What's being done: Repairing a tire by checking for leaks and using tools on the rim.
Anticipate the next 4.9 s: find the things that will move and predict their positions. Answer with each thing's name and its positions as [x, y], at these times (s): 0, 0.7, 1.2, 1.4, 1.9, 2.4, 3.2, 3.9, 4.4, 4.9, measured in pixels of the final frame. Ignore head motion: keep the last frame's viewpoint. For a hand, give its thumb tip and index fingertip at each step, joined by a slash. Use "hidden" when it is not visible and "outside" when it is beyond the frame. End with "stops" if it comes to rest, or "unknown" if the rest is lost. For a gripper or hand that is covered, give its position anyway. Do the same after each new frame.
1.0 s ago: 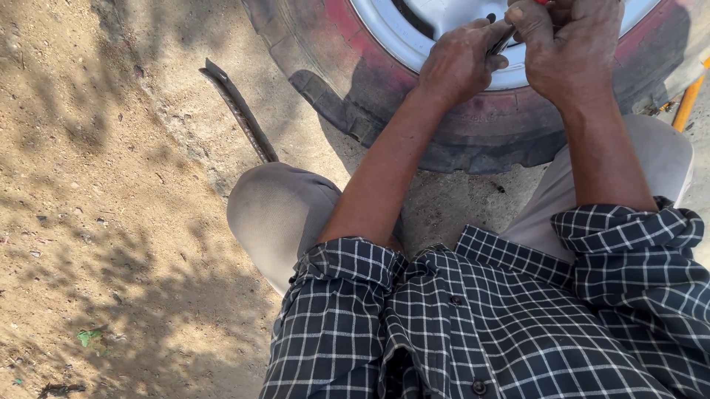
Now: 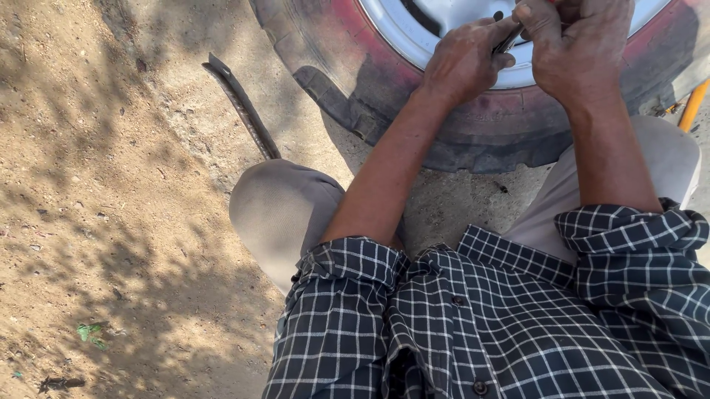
red-handled tire pressure gauge: [544, 6] [540, 6] [539, 4] [539, 6] [539, 6] [539, 4] [541, 12] [685, 243] [631, 233] [659, 235]
left hand: [511, 58]/[517, 20] [507, 60]/[512, 26] [506, 60]/[512, 19] [506, 60]/[511, 21] [507, 61]/[509, 26] [504, 61]/[509, 24] [503, 68]/[511, 25] [513, 30]/[508, 18] [495, 17]/[490, 12] [522, 1]/outside
right hand: [533, 5]/[532, 8] [526, 9]/[527, 8] [526, 7]/[527, 7] [525, 7]/[526, 8] [526, 8]/[524, 11] [525, 11]/[525, 10] [531, 10]/[530, 13] [654, 243]/[666, 248] [614, 240]/[623, 239] [584, 201]/[592, 205]

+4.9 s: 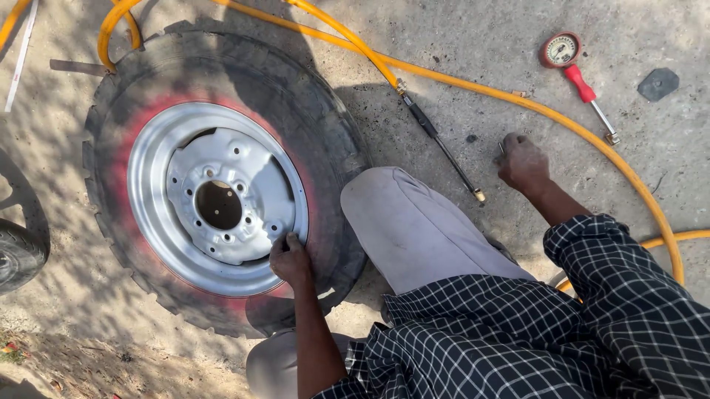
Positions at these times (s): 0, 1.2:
red-handled tire pressure gauge: [576, 78] [558, 84]
left hand: [289, 232]/[286, 231] [257, 187]/[255, 185]
right hand: [498, 151]/[510, 138] [562, 106]/[568, 99]

